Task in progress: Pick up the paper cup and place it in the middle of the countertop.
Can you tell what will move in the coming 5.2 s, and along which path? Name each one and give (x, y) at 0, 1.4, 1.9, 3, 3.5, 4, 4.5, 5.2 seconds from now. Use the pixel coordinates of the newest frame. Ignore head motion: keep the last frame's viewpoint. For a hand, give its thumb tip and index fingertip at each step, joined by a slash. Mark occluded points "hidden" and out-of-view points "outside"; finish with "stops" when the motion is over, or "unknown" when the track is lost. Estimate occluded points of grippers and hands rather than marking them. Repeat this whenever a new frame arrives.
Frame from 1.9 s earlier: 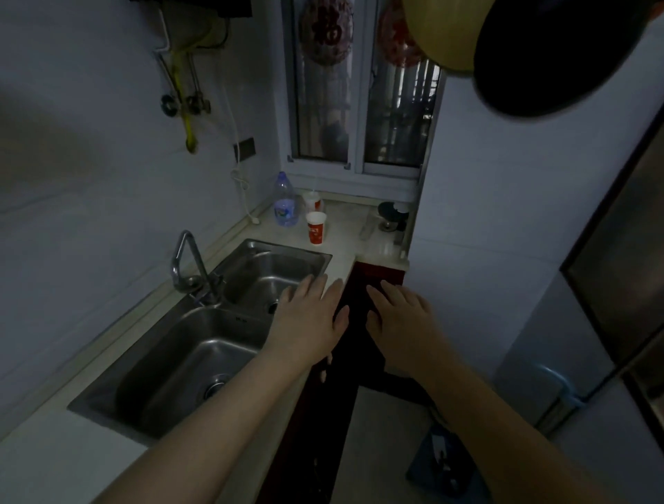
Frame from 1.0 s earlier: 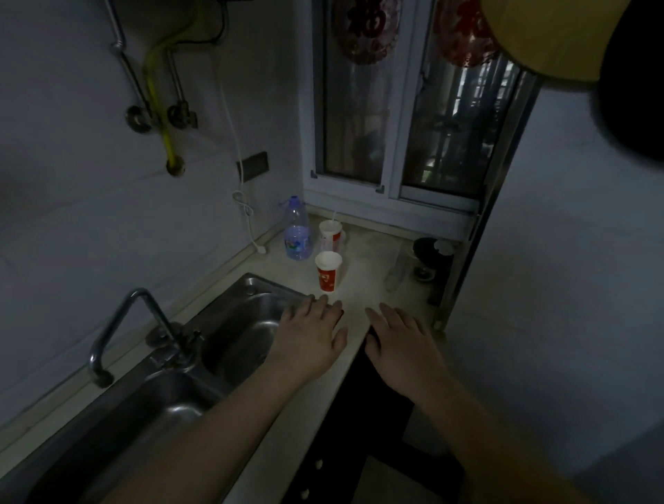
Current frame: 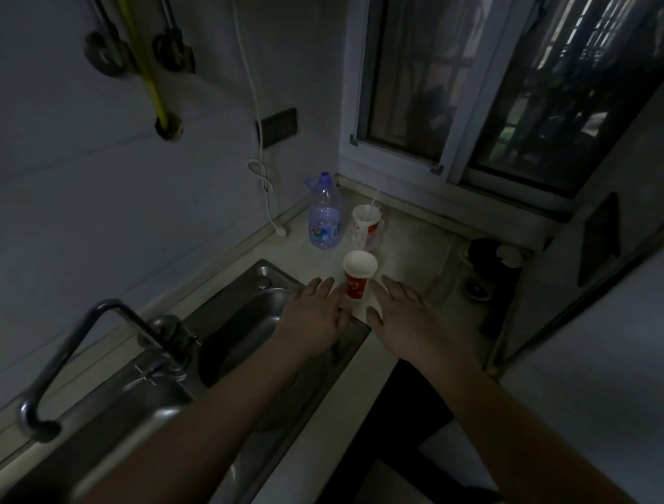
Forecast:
red and white paper cup: (358, 273) (360, 266) (352, 254) (185, 388) outside hidden hidden outside
left hand: (347, 306)/(343, 280) (342, 280)/(345, 286) (333, 272)/(346, 278) (177, 405)/(206, 406) outside unknown
right hand: (368, 304)/(373, 272) (354, 272)/(363, 239) (347, 264)/(353, 224) (185, 426)/(155, 349) outside unknown

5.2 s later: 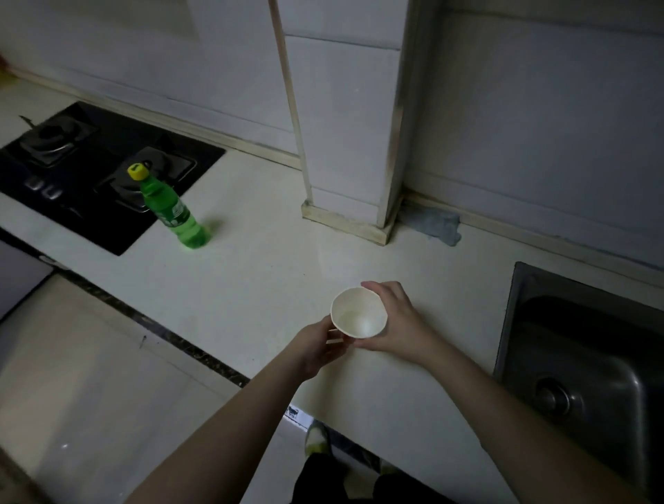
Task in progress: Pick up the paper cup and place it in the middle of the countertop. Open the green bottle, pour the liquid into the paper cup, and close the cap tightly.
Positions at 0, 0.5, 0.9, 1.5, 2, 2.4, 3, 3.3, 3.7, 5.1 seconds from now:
red and white paper cup: (358, 315) (343, 304) (346, 308) (340, 312) stops
yellow bottle cap: (137, 171) (137, 171) (137, 171) (137, 171) (137, 171) (137, 171) (137, 171) (137, 171) (137, 171) (158, 172)
left hand: (341, 318)/(348, 327) (328, 314)/(333, 313) (331, 317)/(334, 314) (315, 308)/(317, 310) (309, 378)/(301, 350) (277, 371)/(272, 331) (181, 323)/(176, 289) (133, 296)/(134, 265) (130, 269)/(130, 241) (172, 252)/(165, 243)
right hand: (353, 343)/(362, 282) (330, 327)/(350, 275) (331, 331)/(359, 278) (361, 338)/(383, 309) (353, 408)/(373, 380) (308, 401)/(324, 356) (207, 335)/(222, 300) (154, 291)/(168, 258) (138, 245)/(151, 212) (149, 208)/(177, 193)

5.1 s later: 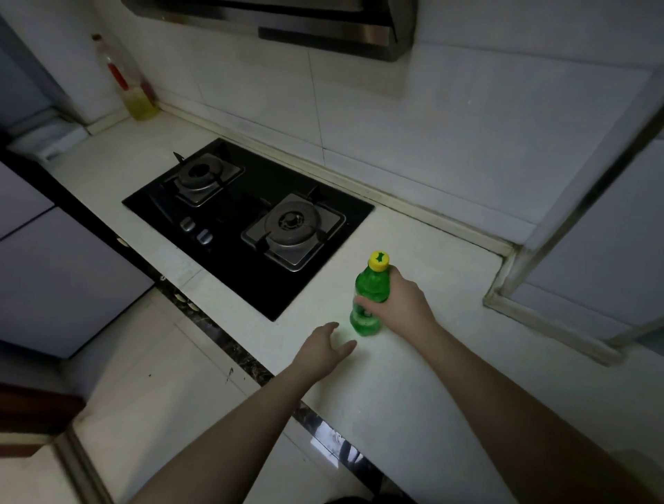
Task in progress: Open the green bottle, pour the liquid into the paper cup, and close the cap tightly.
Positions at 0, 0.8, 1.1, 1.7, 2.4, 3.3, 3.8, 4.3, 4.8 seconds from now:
green plastic soda bottle: (370, 297) (355, 344) (352, 369) (426, 449) outside outside (583, 460) (564, 445) (556, 453)
yellow bottle cap: (379, 260) (364, 299) (352, 348) (461, 487) outside outside outside outside outside
left hand: (356, 341)/(336, 321) (375, 376)/(364, 342) (371, 403)/(359, 365) (432, 488)/(426, 437) outside outside outside/(578, 477) outside/(559, 455) outside/(550, 459)
right hand: (356, 297)/(378, 277) (335, 327)/(358, 315) (333, 336)/(381, 347) (438, 421)/outside outside outside outside outside outside

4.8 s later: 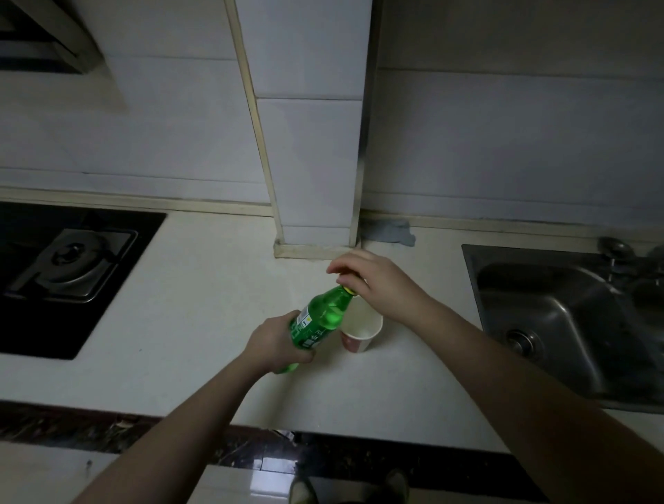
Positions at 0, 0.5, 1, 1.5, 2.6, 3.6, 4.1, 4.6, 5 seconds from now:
green plastic soda bottle: (315, 324) (310, 331) (302, 340) (304, 333) (303, 328) stops
yellow bottle cap: (351, 287) (363, 272) (377, 295) (377, 300) (385, 296) stops
left hand: (314, 355)/(309, 328) (309, 364)/(301, 338) (294, 371)/(286, 343) (282, 363)/(278, 332) (278, 353)/(273, 322) (277, 352)/(271, 323) (275, 349)/(270, 318) stops
right hand: (338, 278)/(329, 270) (363, 283)/(355, 266) (377, 303)/(370, 288) (375, 309)/(370, 293) (385, 303)/(380, 288) stops

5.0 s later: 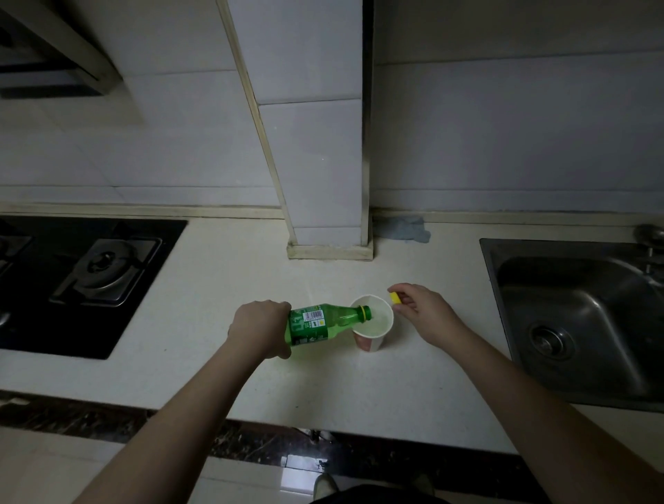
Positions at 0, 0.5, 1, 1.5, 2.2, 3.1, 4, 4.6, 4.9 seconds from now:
green plastic soda bottle: (314, 324) (314, 325) (313, 325) (320, 322) (313, 319) (293, 330) (228, 345) (219, 350) (211, 340)
yellow bottle cap: (395, 297) (394, 298) (392, 299) (376, 292) (352, 286) (310, 293) (208, 318) (190, 325) (199, 288)
left hand: (284, 346)/(281, 317) (284, 346)/(281, 317) (285, 349)/(281, 320) (303, 353)/(299, 322) (305, 351)/(303, 323) (291, 364)/(287, 337) (227, 382)/(221, 358) (222, 383)/(218, 351) (221, 372)/(204, 348)
right hand: (395, 306)/(390, 289) (394, 306)/(390, 291) (393, 308)/(388, 292) (378, 304)/(373, 283) (357, 298)/(351, 277) (318, 295)/(323, 287) (228, 318)/(240, 304) (188, 324)/(224, 304) (187, 277)/(233, 288)

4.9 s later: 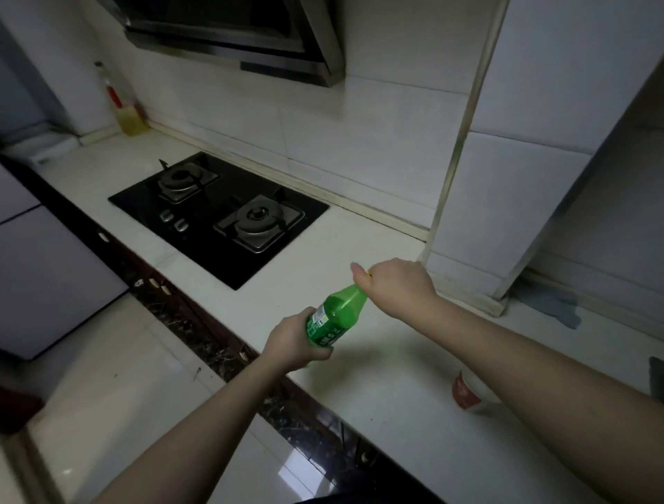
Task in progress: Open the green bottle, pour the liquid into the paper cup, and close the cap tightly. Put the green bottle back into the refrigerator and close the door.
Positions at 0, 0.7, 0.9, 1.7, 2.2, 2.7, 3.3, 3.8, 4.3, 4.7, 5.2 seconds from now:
green plastic soda bottle: (332, 319) (298, 307) (282, 296) (269, 266) (267, 267) (265, 271) (265, 271) (265, 271) (265, 271) hidden hidden
yellow bottle cap: (369, 275) (320, 260) (278, 249) (253, 227) (248, 229) (249, 231) (249, 231) (249, 231) hidden hidden hidden
left hand: (332, 351)/(324, 322) (301, 331)/(286, 311) (296, 319)/(280, 302) (278, 283)/(274, 262) (278, 283)/(276, 260) (253, 294)/(242, 280) (210, 350)/(201, 336) (110, 390)/(97, 366) outside outside outside
right hand: (352, 260)/(380, 285) (310, 253)/(335, 275) (271, 252)/(298, 257) (253, 241)/(261, 231) (250, 244)/(256, 233) (260, 257)/(264, 253) (230, 351)/(235, 332) (133, 373)/(130, 347) outside outside outside

